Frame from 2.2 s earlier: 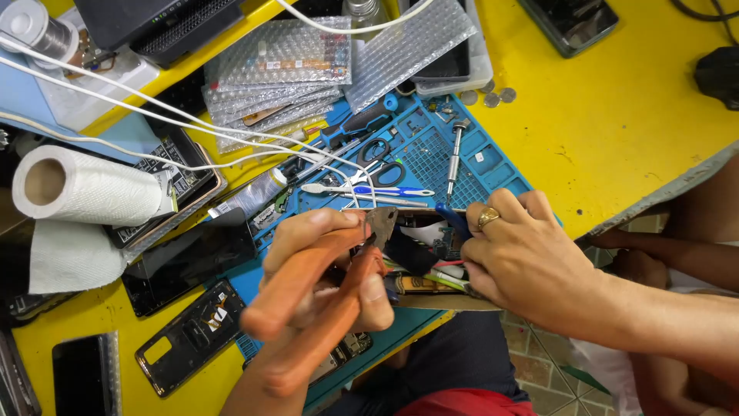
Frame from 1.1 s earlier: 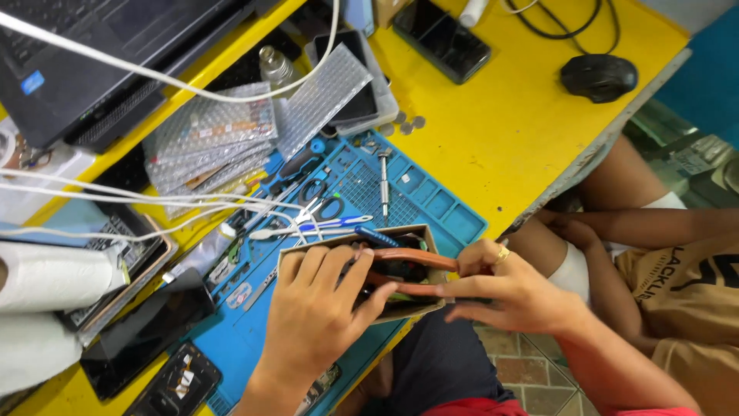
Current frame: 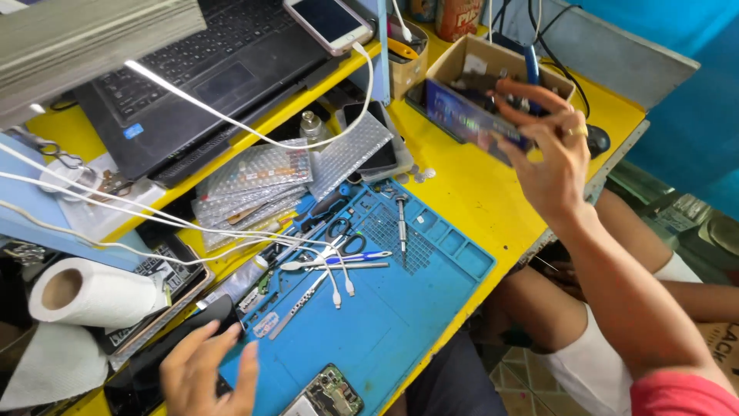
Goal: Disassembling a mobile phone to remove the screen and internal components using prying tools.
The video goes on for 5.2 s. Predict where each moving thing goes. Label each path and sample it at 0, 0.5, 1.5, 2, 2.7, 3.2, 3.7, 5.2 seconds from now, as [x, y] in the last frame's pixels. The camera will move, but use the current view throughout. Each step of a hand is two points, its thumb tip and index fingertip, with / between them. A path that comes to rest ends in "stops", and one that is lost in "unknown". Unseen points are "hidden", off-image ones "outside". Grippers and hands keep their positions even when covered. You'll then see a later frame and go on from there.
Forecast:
orange-handled pliers: [514, 98] [474, 32] hidden hidden hidden hidden hidden hidden
small cardboard tool box: [494, 98] [458, 34] hidden hidden hidden hidden hidden hidden
red-handled prying knife: hidden hidden [415, 227] [352, 290] [286, 315] [295, 340] [285, 363] [277, 302]
opened smartphone with exposed circuit board: [321, 396] [321, 396] [321, 396] outside [168, 379] [148, 407] outside [163, 402]
silver phone battery: hidden hidden outside outside [183, 380] [169, 398] [166, 400] [185, 392]
left hand: [252, 337]/[233, 327] [187, 372]/[178, 371] outside/[279, 387] outside/[277, 409] outside/[149, 338] outside/[125, 375] outside/[140, 388] outside/[152, 368]
right hand: [486, 135]/[512, 139] [454, 57]/[465, 39] [426, 221]/[421, 233] [363, 300]/[355, 290] [253, 333]/[251, 326] [253, 361]/[241, 355] [242, 366]/[233, 361] [245, 346]/[243, 340]

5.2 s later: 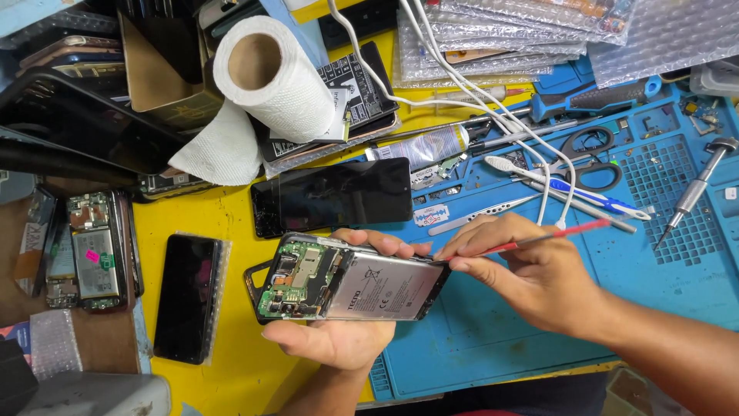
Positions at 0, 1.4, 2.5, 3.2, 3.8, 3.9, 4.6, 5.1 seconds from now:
red-handled prying knife: [540, 238] [529, 245] [527, 225] [512, 223] [482, 218] [479, 219] hidden hidden
opened smartphone with exposed circuit board: [352, 281] [343, 284] [353, 280] [363, 286] [363, 294] [365, 296] [351, 300] [371, 290]
silver phone battery: [383, 289] [374, 289] [379, 291] [388, 303] [387, 325] [389, 326] [379, 311] [406, 291]
left hand: [269, 335]/[355, 238] [262, 336]/[346, 248] [274, 307]/[360, 242] [287, 310]/[381, 245] [290, 321]/[409, 273] [292, 321]/[412, 274] [301, 348]/[381, 260] [320, 345]/[409, 246]
right hand: [461, 266]/[462, 257] [459, 272]/[463, 263] [458, 262]/[462, 259] [458, 263]/[461, 261] [460, 275]/[465, 273] [459, 279]/[463, 277] [463, 262]/[443, 244] [420, 299]/[437, 261]

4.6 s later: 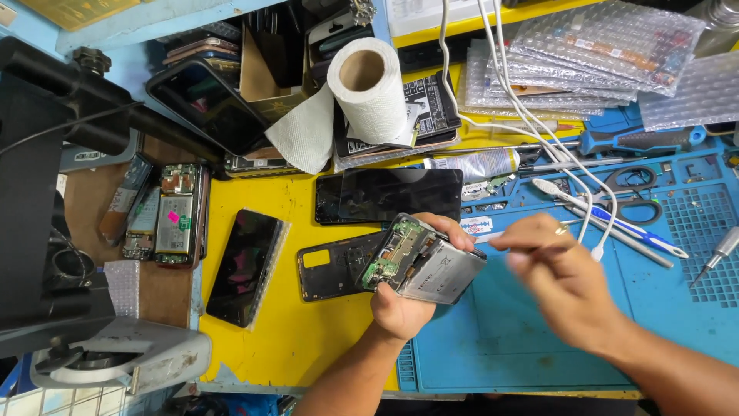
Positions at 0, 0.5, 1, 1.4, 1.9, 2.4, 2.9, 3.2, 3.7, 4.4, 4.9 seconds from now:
red-handled prying knife: hidden hidden [505, 284] [499, 302] [489, 375] [506, 395] [549, 385] [607, 377] [552, 311] [331, 346] [467, 342]
opened smartphone with exposed circuit board: [423, 260] [434, 261] [435, 260] [427, 256] [415, 254] [429, 264] [406, 251] [389, 251] [208, 230] [253, 231] [355, 257]
silver phone battery: [445, 274] [455, 279] [456, 280] [457, 288] [439, 310] [455, 322] [504, 315] [534, 302] [487, 239] [321, 290] [345, 274]
left hand: [381, 288]/[448, 235] [388, 296]/[468, 233] [393, 299]/[470, 241] [385, 294]/[452, 233] [368, 295]/[429, 218] [377, 311]/[451, 234] [326, 271]/[416, 217] [306, 272]/[397, 218] [122, 272]/[194, 190] [175, 214]/[258, 182] [284, 213]/[396, 214]
right hand: [510, 259]/[493, 241] [462, 292]/[483, 260] [464, 288]/[488, 270] [467, 295]/[492, 284] [462, 328]/[478, 327] [468, 329]/[453, 301] [493, 321]/[484, 295] [544, 310]/[548, 283] [515, 244]/[517, 240] [374, 285]/[342, 279] [485, 283]/[481, 282]

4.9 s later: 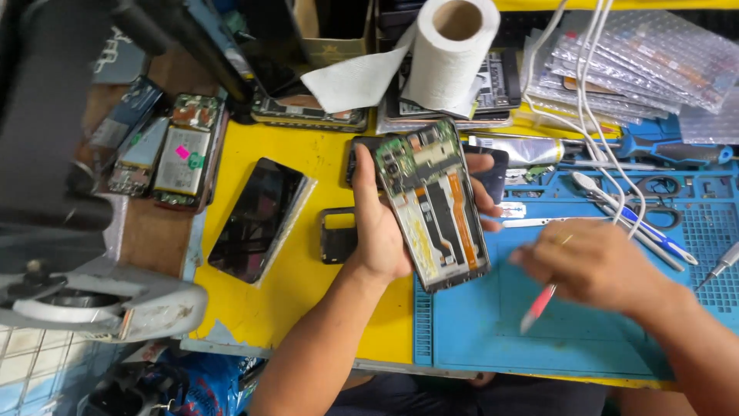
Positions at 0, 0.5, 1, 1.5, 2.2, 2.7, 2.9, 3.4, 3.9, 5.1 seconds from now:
red-handled prying knife: [539, 304] [551, 197] [568, 199] stops
opened smartphone with exposed circuit board: [432, 206] [501, 263] [501, 254] [497, 259] [500, 273] [499, 274] [500, 274] [504, 273] [508, 269] [509, 258]
silver phone battery: [396, 231] [424, 220] stops
left hand: [359, 149]/[487, 165] [454, 192]/[546, 218] [456, 190]/[534, 205] [489, 201]/[527, 198] [524, 216]/[534, 208] [528, 218]/[533, 209] [528, 218]/[536, 211] [493, 205]/[553, 245] [478, 197]/[554, 235] [485, 207]/[543, 217]
right hand: [527, 259]/[524, 258] [574, 209]/[575, 197] [524, 267]/[522, 246] [579, 208]/[590, 216] [559, 215]/[559, 205] [555, 215]/[553, 203] [555, 216]/[553, 203] [565, 219]/[543, 211] [570, 220]/[553, 220] [524, 248]/[525, 242]

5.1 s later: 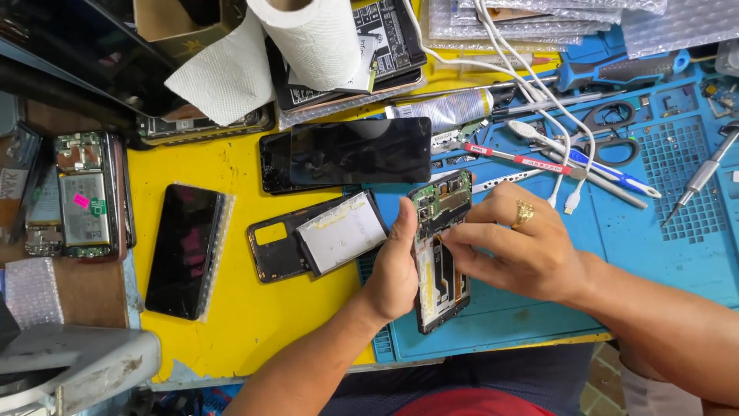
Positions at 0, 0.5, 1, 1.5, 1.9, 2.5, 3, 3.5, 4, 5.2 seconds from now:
red-handled prying knife: [520, 159] [520, 159] [520, 159] [520, 159] [520, 159] [520, 159] [520, 159] [520, 159] [520, 159] [576, 113]
opened smartphone with exposed circuit board: [441, 251] [373, 214] [362, 223] [410, 270] [383, 251] [390, 249] [390, 245] [387, 248] [401, 246] [460, 306]
slim silver metal craft knife: [602, 185] [602, 185] [602, 185] [602, 185] [602, 185] [602, 185] [564, 167] [559, 178] [541, 161] [541, 161]
left hand: [402, 201]/[475, 193] [287, 182]/[378, 135] [289, 237]/[334, 140] [502, 332]/[488, 232] [409, 348]/[401, 189] [340, 200]/[436, 169] [343, 192]/[438, 170] [342, 196]/[436, 173] [375, 190]/[459, 182] [443, 327]/[497, 300]
right hand: [450, 241]/[448, 235] [493, 333]/[493, 330] [460, 241]/[434, 228] [466, 253]/[454, 250] [582, 106]/[566, 125] [622, 145]/[621, 149] [602, 188]/[615, 186] [618, 188]/[615, 186] outside [573, 148]/[563, 143]

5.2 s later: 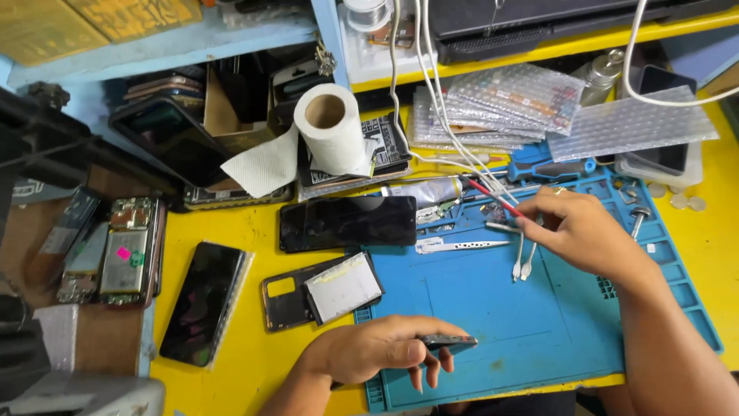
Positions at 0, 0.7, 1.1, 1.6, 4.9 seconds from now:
red-handled prying knife: [497, 200] [499, 213] [532, 177] [540, 211] [380, 239]
opened smartphone with exposed circuit board: [439, 342] [453, 369] [438, 341] [434, 336] [434, 336]
left hand: [423, 346]/[468, 338] [471, 387]/[481, 325] [492, 395]/[477, 319] [377, 250]/[379, 188] [349, 225]/[359, 249]
right hand: [520, 223]/[514, 220] [522, 241]/[510, 232] [541, 211]/[536, 194] [543, 216]/[537, 207] outside

